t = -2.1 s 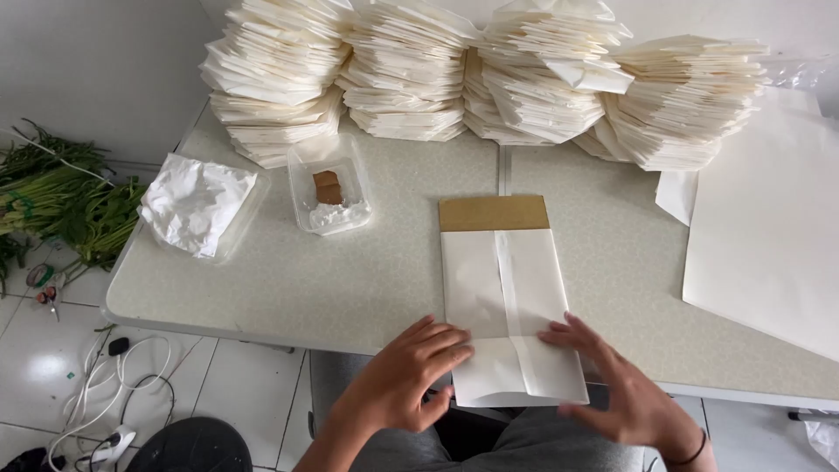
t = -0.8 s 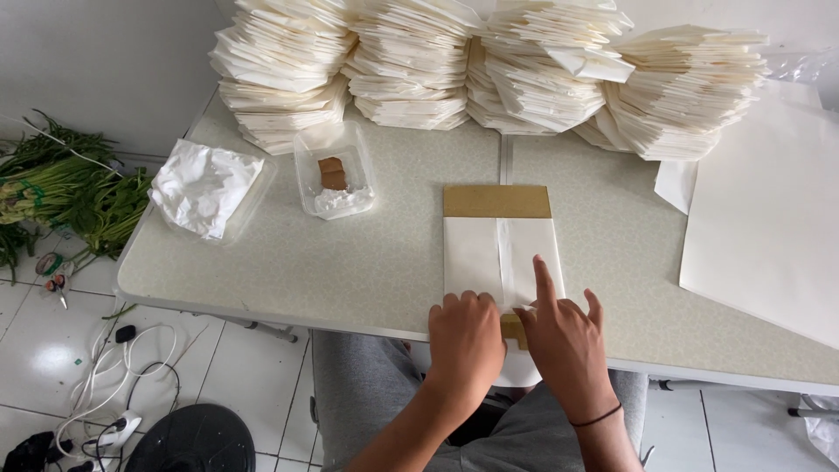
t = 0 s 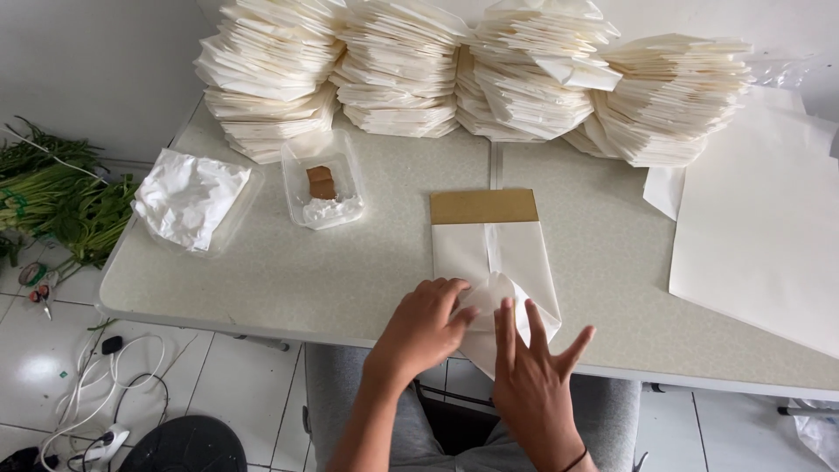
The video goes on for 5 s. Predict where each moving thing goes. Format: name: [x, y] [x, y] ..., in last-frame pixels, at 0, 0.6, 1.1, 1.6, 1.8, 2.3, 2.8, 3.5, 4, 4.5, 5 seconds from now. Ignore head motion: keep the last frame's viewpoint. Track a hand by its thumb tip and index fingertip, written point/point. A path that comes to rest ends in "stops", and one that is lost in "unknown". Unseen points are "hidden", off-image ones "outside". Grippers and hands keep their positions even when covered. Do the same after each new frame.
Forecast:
left hand: [479, 311]/[471, 287] [484, 286]/[482, 283] [485, 277]/[485, 282] [501, 280]/[504, 282] [502, 274]/[501, 286] [495, 266]/[498, 267] [468, 298]/[481, 281] [479, 303]/[482, 270] [492, 281]/[503, 255] [496, 280]/[511, 256] [504, 267]/[496, 244]
right hand: [520, 365]/[505, 306] [536, 314]/[553, 265] [507, 285]/[514, 247] [518, 278]/[513, 252] [515, 280]/[513, 253] [504, 283]/[515, 248] [498, 272]/[512, 243] [503, 322]/[501, 274] [524, 297]/[531, 260] [525, 293]/[533, 263] [510, 282]/[523, 255]

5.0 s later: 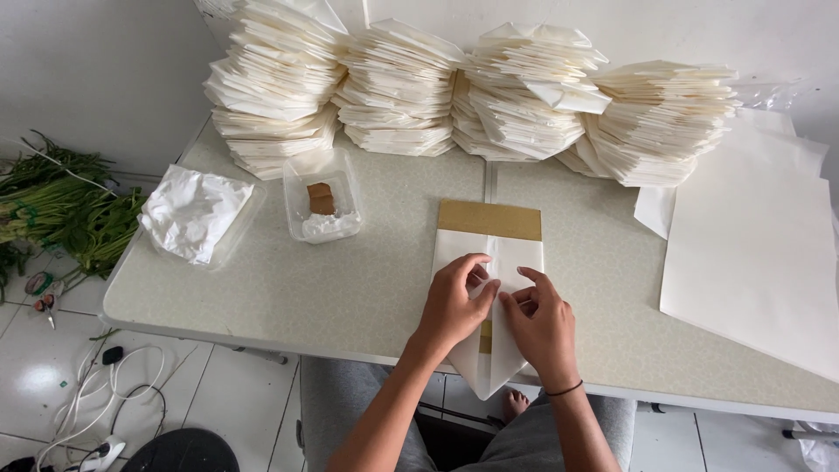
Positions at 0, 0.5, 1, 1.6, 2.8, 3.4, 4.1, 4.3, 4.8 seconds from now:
gold cardboard template: [489, 220] [490, 214] [494, 210] [492, 216] [466, 218] stops
left hand: [498, 282]/[491, 259] [501, 291]/[509, 256] [507, 279]/[510, 261] [464, 300]/[473, 289] [469, 330]/[461, 302] [461, 371]/[477, 354] [478, 375]/[474, 358] [474, 360]/[468, 365] [464, 371]/[467, 376]
right hand: [504, 297]/[518, 270] [509, 300]/[522, 268] [513, 295]/[523, 267] [506, 298]/[510, 278] [496, 396]/[503, 348] [500, 385]/[491, 359] [503, 371]/[511, 334] [504, 371]/[513, 333] [498, 385]/[502, 348]

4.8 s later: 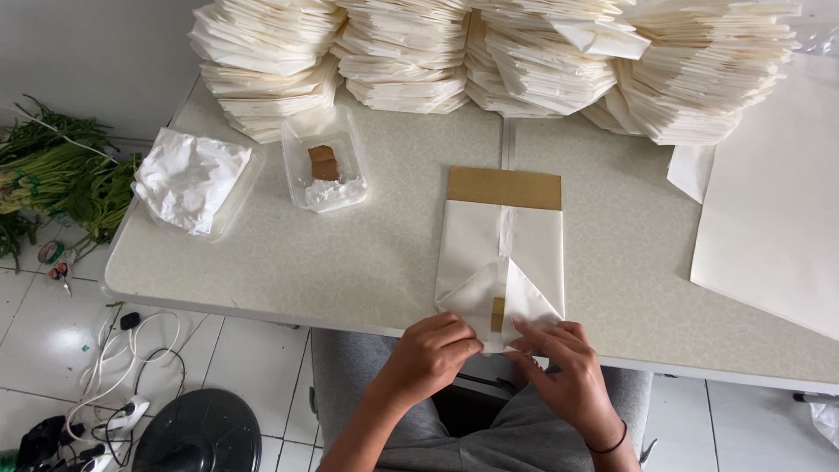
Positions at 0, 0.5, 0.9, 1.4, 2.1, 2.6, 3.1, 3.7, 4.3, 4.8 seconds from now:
left hand: [475, 343]/[479, 349] [464, 324]/[478, 327] [467, 342]/[468, 348] [482, 323]/[471, 331] [486, 303]/[479, 267] [481, 277]/[480, 253] [474, 264]/[482, 260] [473, 264]/[478, 263] [476, 305]/[487, 292] [488, 332]/[487, 319]
right hand: [511, 357]/[516, 320] [512, 328]/[515, 291] [513, 360]/[517, 313] [509, 326]/[516, 292] [499, 306]/[546, 232] [508, 270]/[524, 213] [518, 273]/[524, 226] [518, 277]/[520, 230] [521, 301]/[504, 273] [509, 337]/[509, 284]

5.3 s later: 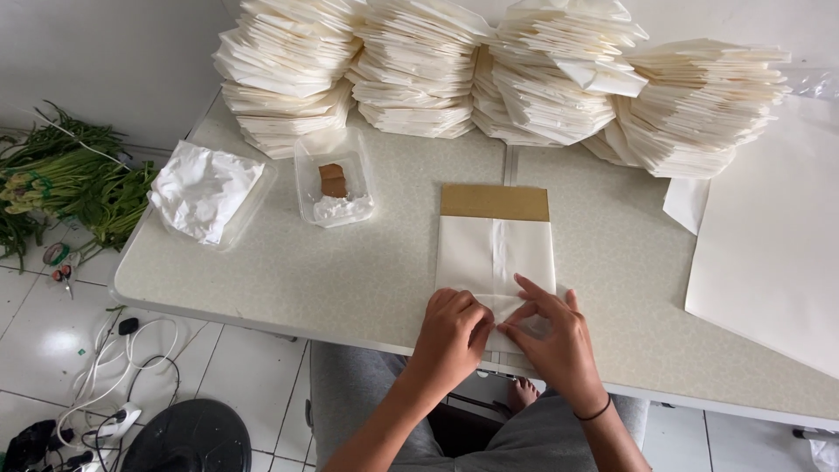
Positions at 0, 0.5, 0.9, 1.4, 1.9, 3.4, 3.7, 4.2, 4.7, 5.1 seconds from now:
white paper bag: [496, 281] [497, 279] [497, 277] [497, 280] [496, 281] [538, 184] [539, 186] [597, 189] [648, 197] [732, 174]
gold cardboard template: [494, 202] [494, 202] [494, 202] [494, 202] [494, 202] [458, 169] [458, 169] [484, 172] [511, 174] [523, 184]
left hand: [489, 322]/[488, 325] [484, 321]/[488, 290] [489, 319]/[491, 314] [483, 365]/[466, 308] [474, 367]/[468, 314] [458, 151]/[449, 166] [459, 152]/[442, 170] [450, 150]/[436, 169] [449, 151]/[436, 169] [455, 154]/[458, 157]
right hand: [502, 328]/[515, 278] [499, 329]/[500, 263] [498, 320]/[497, 271] [505, 377]/[537, 314] [470, 407]/[501, 339] [609, 203]/[632, 175] [609, 203]/[636, 174] [674, 198]/[706, 175] [728, 206]/[778, 190] [795, 209]/outside

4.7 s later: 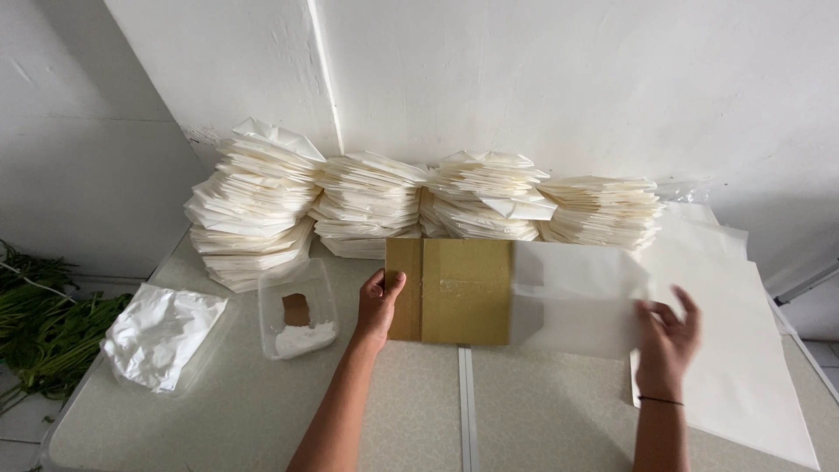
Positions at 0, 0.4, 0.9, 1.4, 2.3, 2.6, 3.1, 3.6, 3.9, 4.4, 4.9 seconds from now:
white paper bag: [579, 299] [637, 278] [425, 128] [363, 160] [382, 151] stops
gold cardboard template: [459, 291] [472, 299] [472, 305] [458, 305] [477, 373] [466, 392] [456, 397] [458, 396] [452, 398] [447, 380] [451, 387]
left hand: [403, 275]/[392, 291] [408, 276]/[412, 278] [413, 279]/[412, 282] [413, 274]/[401, 287] [434, 291]/[436, 284] [442, 309]/[447, 303] [440, 307]/[445, 307] [437, 307]/[441, 310] [437, 307]/[440, 307] [409, 279]/[432, 289] [445, 316]/[447, 313]
right hand: [641, 305]/[674, 289] [688, 307]/[724, 292] [478, 156]/[495, 108] [380, 172]/[369, 129] [526, 381]/[550, 333] outside/[543, 396] [469, 462]/[479, 398] [478, 445]/[527, 379] [507, 428]/[541, 371] [540, 394]/[571, 334] [503, 406]/[536, 351]

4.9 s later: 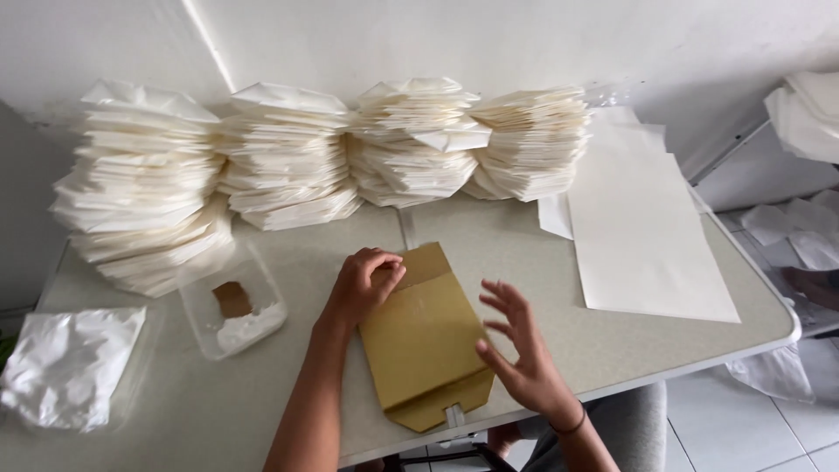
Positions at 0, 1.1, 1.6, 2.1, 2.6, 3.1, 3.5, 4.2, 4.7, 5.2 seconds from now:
gold cardboard template: [422, 336] [424, 335] [423, 335] [426, 339] [421, 339] [420, 346] [434, 326] [437, 337] [434, 316] [434, 303]
white paper sheet: [642, 231] [657, 230] [654, 231] [652, 242] [573, 334] [593, 345] [535, 321] [497, 336] [492, 334] [451, 374]
left hand: [401, 267]/[403, 264] [423, 289]/[424, 276] [424, 283]/[423, 270] [411, 272]/[404, 254] [413, 273]/[404, 253] [413, 270]/[393, 263] [374, 239]/[364, 265] [390, 271]/[375, 241] [372, 257]/[371, 250] [401, 310]/[382, 281]
right hand: [476, 342]/[498, 281] [590, 288]/[622, 261] [623, 282]/[643, 268] [612, 287]/[634, 279] [569, 380]/[577, 320] [589, 387]/[611, 338] [528, 390]/[518, 328] [522, 383]/[526, 334] [511, 393]/[514, 343] [508, 360]/[508, 311]

